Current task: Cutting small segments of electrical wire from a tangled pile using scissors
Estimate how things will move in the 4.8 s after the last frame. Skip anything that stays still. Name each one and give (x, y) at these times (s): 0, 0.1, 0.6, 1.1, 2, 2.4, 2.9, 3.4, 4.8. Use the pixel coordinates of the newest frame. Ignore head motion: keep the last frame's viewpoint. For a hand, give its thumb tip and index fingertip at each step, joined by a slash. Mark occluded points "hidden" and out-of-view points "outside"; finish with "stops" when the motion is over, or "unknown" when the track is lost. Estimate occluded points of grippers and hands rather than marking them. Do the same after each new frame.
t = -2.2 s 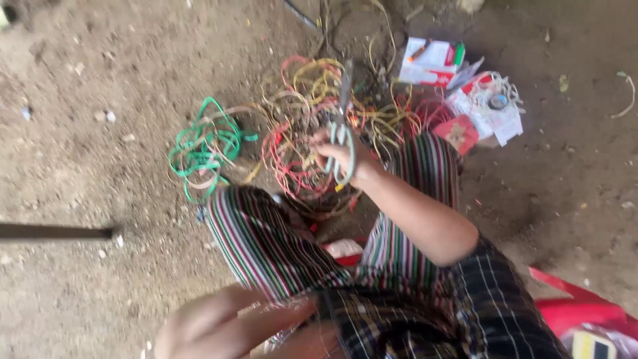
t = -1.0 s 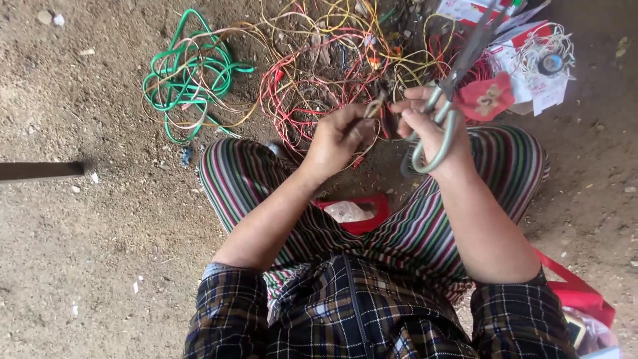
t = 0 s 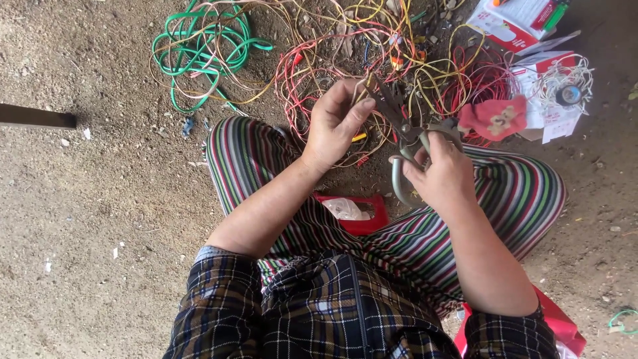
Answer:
thin yellowish-tan wire: (361, 88) (362, 87) (352, 92) (352, 102) (352, 96) (353, 87) (356, 90) (353, 93) (354, 98)
left hand: (372, 103)/(371, 94) (375, 108)/(369, 98) (370, 102)/(363, 107) (372, 106)/(358, 111) (381, 115)/(362, 116) (371, 103)/(363, 95) (375, 110)/(371, 98) (378, 109)/(372, 104) (377, 104)/(369, 112)
right hand: (399, 159)/(420, 154) (399, 158)/(419, 150) (396, 158)/(418, 147) (394, 156)/(420, 144) (404, 158)/(424, 147) (405, 154)/(430, 144) (402, 147)/(427, 135) (401, 148)/(425, 140) (397, 147)/(421, 138)

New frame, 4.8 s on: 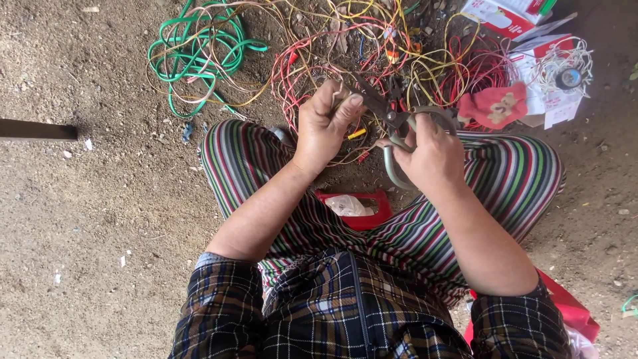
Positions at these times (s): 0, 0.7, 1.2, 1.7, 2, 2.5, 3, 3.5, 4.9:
large scissors with grey-green handles: (394, 119) (393, 117) (392, 120) (392, 123) (391, 123) (389, 132) (394, 119) (395, 119) (388, 116)
thin yellowish-tan wire: (337, 93) (340, 82) (340, 81) (334, 86) (334, 86) (341, 80) (340, 84) (350, 89) (335, 76)
left hand: (360, 98)/(353, 106) (359, 95)/(356, 89) (358, 94)/(353, 89) (358, 94)/(347, 105) (355, 95)/(345, 108) (347, 89)/(355, 97) (345, 92)/(353, 94) (356, 96)/(360, 104) (341, 89)/(345, 85)
right hand: (386, 140)/(410, 129) (390, 142)/(406, 129) (387, 145)/(403, 133) (389, 150)/(403, 135) (386, 149)/(408, 132) (380, 151)/(391, 147) (388, 140)/(409, 129) (382, 143)/(411, 132) (372, 154)/(408, 124)

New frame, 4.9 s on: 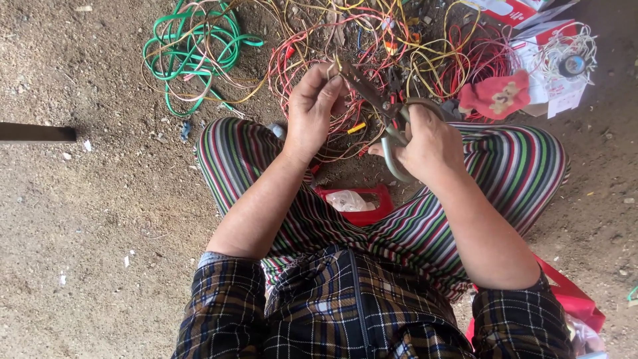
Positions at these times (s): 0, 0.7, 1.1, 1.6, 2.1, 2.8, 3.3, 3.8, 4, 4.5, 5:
thin yellowish-tan wire: (333, 69) (334, 75) (337, 80) (337, 73) (332, 73) (331, 82) (338, 67) (333, 69) (338, 74) (347, 84) (350, 88)
left hand: (339, 82)/(344, 78) (357, 90)/(343, 99) (355, 86)/(347, 98) (357, 88)/(348, 81) (354, 86)/(343, 89) (353, 89)/(334, 101) (341, 81)/(351, 79) (339, 81)/(345, 80) (342, 83)/(346, 91) (357, 94)/(354, 98) (360, 95)/(355, 99)
right hand: (372, 149)/(410, 117) (372, 142)/(412, 118) (377, 135)/(410, 125) (378, 135)/(415, 125) (371, 141)/(409, 125) (371, 139)/(410, 117) (390, 133)/(392, 126) (374, 138)/(410, 126) (375, 135)/(410, 120) (390, 138)/(409, 116) (371, 140)/(404, 120)

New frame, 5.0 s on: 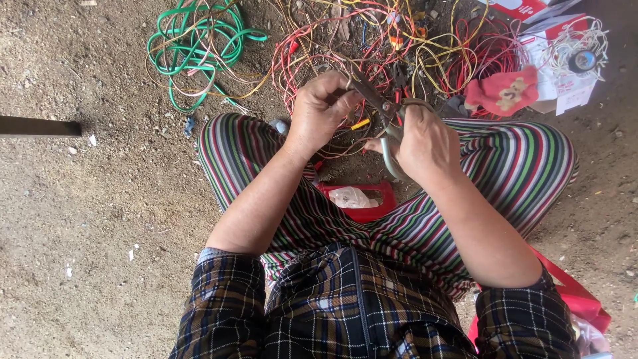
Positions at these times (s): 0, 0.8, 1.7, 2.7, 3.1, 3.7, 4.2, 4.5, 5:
large scissors with grey-green handles: (388, 109) (383, 110) (415, 107) (433, 102) (440, 90) (455, 80) (440, 79) (445, 80) (422, 91)
thin yellowish-tan wire: (349, 85) (342, 86) (352, 80) (381, 115) (380, 114) (382, 109) (386, 110) (392, 119) (365, 86)
left hand: (359, 92)/(355, 96) (354, 91)/(349, 95) (351, 88)/(359, 97) (374, 119)/(383, 131) (377, 112)/(382, 124) (379, 118)/(377, 120) (384, 122)/(379, 120) (385, 129)/(389, 124) (365, 95)/(371, 96)
right hand: (371, 138)/(406, 117) (367, 134)/(404, 129) (418, 100)/(402, 118) (402, 119)/(412, 105) (399, 125)/(400, 110) (415, 108)/(415, 95) (404, 113)/(409, 104) (413, 114)/(412, 102) (394, 108)/(407, 106)

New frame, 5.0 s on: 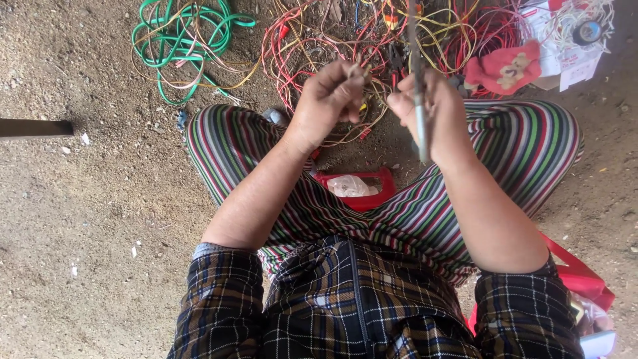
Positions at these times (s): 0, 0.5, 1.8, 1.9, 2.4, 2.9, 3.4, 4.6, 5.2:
large scissors with grey-green handles: (418, 75) (385, 83) (386, 85) (387, 85) (386, 87) stops
thin yellowish-tan wire: (357, 72) (325, 50) (325, 60) (326, 60) (320, 62) (319, 63) (320, 62) (328, 61) (327, 64)
left hand: (357, 82)/(363, 83) (328, 63)/(334, 61) (339, 68)/(335, 70) (343, 71)/(338, 66) (345, 69)/(336, 71) (342, 69)/(329, 82) (343, 68)/(333, 79) (348, 70)/(341, 74) (348, 73)/(341, 75)
right hand: (388, 95)/(402, 92) (369, 115)/(409, 90) (371, 110)/(412, 90) (371, 109)/(412, 89) (371, 113)/(413, 87) (371, 112)/(411, 86) (369, 113)/(412, 88) (371, 114)/(408, 93) (374, 122)/(411, 98)

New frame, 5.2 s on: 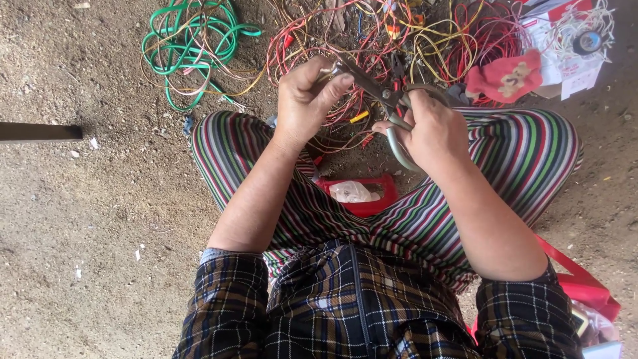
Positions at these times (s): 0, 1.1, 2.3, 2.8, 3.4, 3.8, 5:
large scissors with grey-green handles: (388, 97) (380, 119) (426, 87) (429, 87) (408, 79) (385, 89) (402, 82)
thin yellowish-tan wire: (330, 71) (333, 72) (362, 99) (377, 107) (354, 80) (324, 56) (330, 59)
left hand: (350, 79)/(343, 81) (337, 75)/(348, 68) (359, 101)/(374, 103) (374, 111)/(379, 116) (356, 88)/(363, 80) (330, 66)/(331, 59) (330, 73)/(336, 60)
right hand: (375, 127)/(411, 104) (377, 135)/(370, 146) (392, 107)/(394, 74) (392, 112)/(396, 86) (379, 110)/(407, 87) (364, 142)/(400, 94) (370, 121)/(412, 96)

